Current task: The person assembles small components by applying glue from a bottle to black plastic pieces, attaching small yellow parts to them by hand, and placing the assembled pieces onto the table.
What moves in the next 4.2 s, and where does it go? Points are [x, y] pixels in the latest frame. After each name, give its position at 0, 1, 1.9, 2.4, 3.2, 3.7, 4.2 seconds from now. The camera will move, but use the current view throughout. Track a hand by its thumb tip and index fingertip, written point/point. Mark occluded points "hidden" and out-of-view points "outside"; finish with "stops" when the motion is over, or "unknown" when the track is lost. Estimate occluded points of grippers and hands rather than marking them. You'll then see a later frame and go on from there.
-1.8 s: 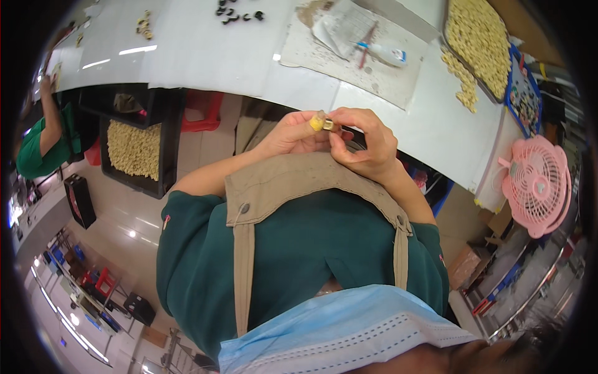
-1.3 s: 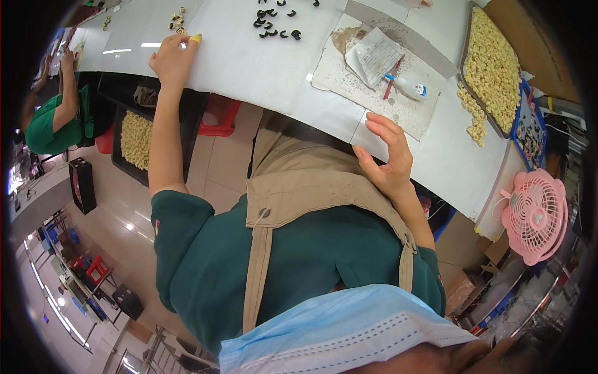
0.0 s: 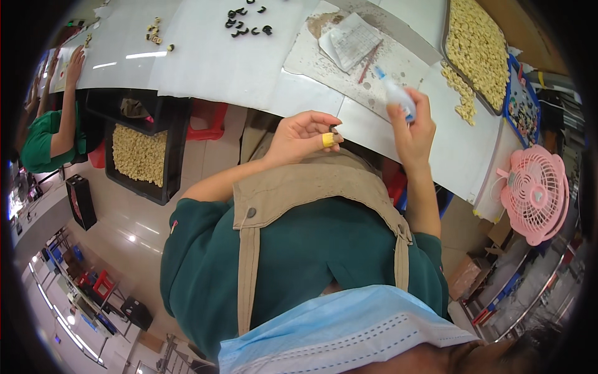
white glue bottle with blue nozzle: [398, 97] [382, 162] [382, 168] [379, 167] [388, 77] stops
curved black plastic piece: [334, 128] [334, 137] [334, 137] [331, 133] [325, 127] [338, 131] [344, 134]
right hand: [390, 103]/[402, 94] [368, 156]/[383, 151] [368, 163]/[384, 157] [364, 163]/[381, 158] [416, 91]/[421, 85] [442, 110]/[440, 100] [357, 144]/[358, 127]

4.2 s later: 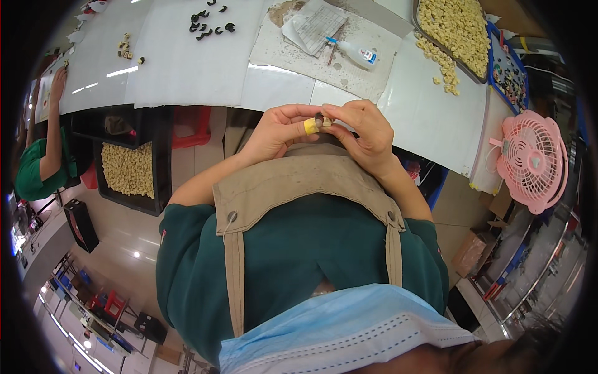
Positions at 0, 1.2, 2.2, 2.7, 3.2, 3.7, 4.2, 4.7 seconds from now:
curved black plastic piece: [319, 119] [319, 140] [315, 124] [310, 123] [137, 65] hidden hidden hidden
small yellow plastic part: [326, 122] [321, 142] [317, 126] [312, 125] [138, 66] hidden hidden hidden
curved black plastic piece: hidden hidden hidden hidden hidden hidden outside [230, 25]
left hand: [312, 120]/[321, 110] [320, 145]/[325, 134] [305, 116]/[325, 120] [301, 117]/[319, 122] [143, 58]/[140, 52] [187, 2]/outside [199, 1]/outside outside
right hand: [332, 126]/[329, 108] [320, 146]/[320, 131] [327, 130]/[328, 110] [319, 127]/[325, 108] [354, 105]/[362, 90] [364, 98]/[372, 82] [366, 91]/[369, 84] [383, 61]/[387, 52]

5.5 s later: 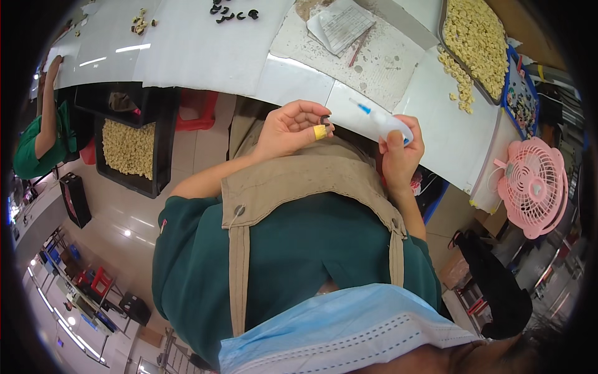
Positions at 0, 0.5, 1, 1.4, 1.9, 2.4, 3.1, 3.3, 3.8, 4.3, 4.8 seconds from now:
white glue bottle with blue nozzle: [390, 127] [377, 152] [373, 152] [374, 152] [375, 155] [374, 155] [395, 69] [375, 62] [380, 56] stops
small yellow plastic part: hidden hidden hidden hidden hidden hidden hidden hidden hidden [354, 123] [338, 128]
right hand: [388, 130]/[388, 120] [363, 149]/[376, 143] [357, 148]/[372, 141] [360, 147]/[373, 141] [360, 150]/[373, 145] [358, 149]/[372, 145] [398, 70]/[403, 70] [390, 65]/[401, 64] [448, 94]/[451, 89] [354, 125]/[358, 101] [341, 129]/[338, 111]

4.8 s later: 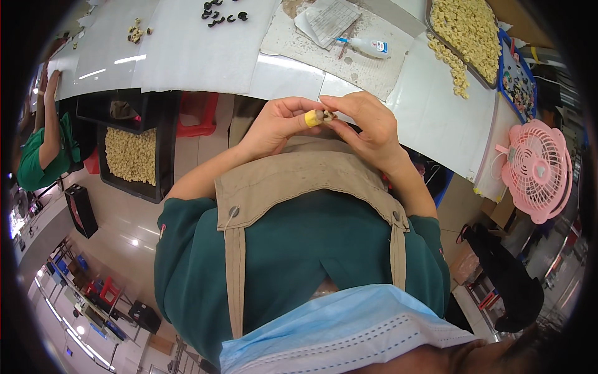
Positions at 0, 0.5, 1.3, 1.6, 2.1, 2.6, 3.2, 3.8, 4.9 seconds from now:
curved black plastic piece: [326, 114] [320, 136] [320, 118] [317, 112] [311, 113] [310, 113] [224, 46] [142, 18] [142, 18]
small yellow plastic part: [329, 117] [324, 138] [321, 121] [318, 113] [311, 114] [310, 115] [226, 49] [141, 19] [141, 19]
left hand: [315, 118]/[325, 109] [318, 142]/[326, 128] [309, 115]/[327, 115] [306, 109]/[326, 112] [300, 108]/[325, 113] [298, 109]/[324, 112] [223, 53]/[224, 43] outside [291, 85]/[296, 68]
right hand: [334, 120]/[328, 101] [325, 141]/[324, 128] [324, 127]/[329, 108] [327, 120]/[330, 104] [324, 121]/[327, 96] [324, 120]/[321, 95] [338, 94]/[367, 54] [372, 89]/[378, 77] [372, 61]/[380, 45]

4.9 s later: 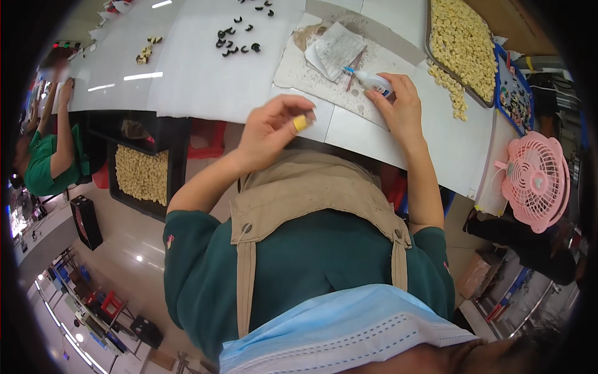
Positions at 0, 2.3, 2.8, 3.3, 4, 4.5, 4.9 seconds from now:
white glue bottle with blue nozzle: [374, 83] [372, 171] [372, 176] [372, 174] [375, 76] stops
curved black plastic piece: [310, 116] [325, 150] [325, 150] [320, 146] [315, 142] [323, 143] [323, 144]
left hand: [303, 119]/[307, 102] [323, 160]/[326, 144] [323, 158]/[325, 143] unknown
right hand: [376, 92]/[383, 75] [358, 170]/[372, 162] [356, 175]/[373, 165] [356, 173]/[371, 163] [429, 90]/[429, 85] [441, 109]/[449, 95] [457, 102]/[463, 97]

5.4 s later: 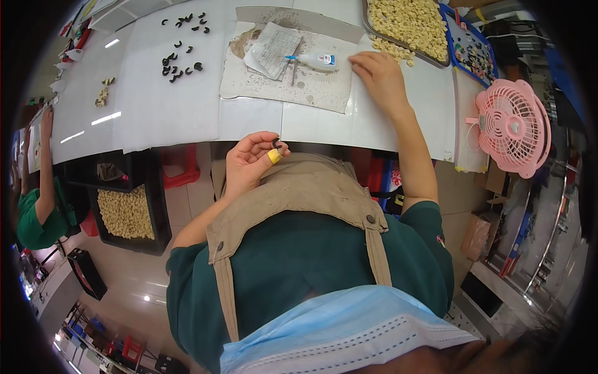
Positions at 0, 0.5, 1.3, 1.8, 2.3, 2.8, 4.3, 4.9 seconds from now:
curved black plastic piece: [277, 143] [286, 134] [289, 156] [282, 146] [282, 140] [281, 143] hidden hidden
small yellow plastic part: [331, 93] [291, 139] [289, 157] [279, 148] [277, 145] [276, 147] hidden hidden
left hand: [277, 152]/[276, 135] [278, 142]/[285, 128] [286, 156]/[294, 142] [276, 151]/[285, 144] [272, 143]/[289, 137] [270, 141]/[288, 141] [178, 39]/[180, 33] [198, 80]/[208, 68]
right hand: [358, 66]/[355, 55] [302, 140]/[294, 122] [295, 158]/[290, 143] [284, 155]/[283, 141] [287, 151]/[287, 128] [291, 148]/[287, 124] [331, 105]/[332, 99] [332, 58]/[337, 48]

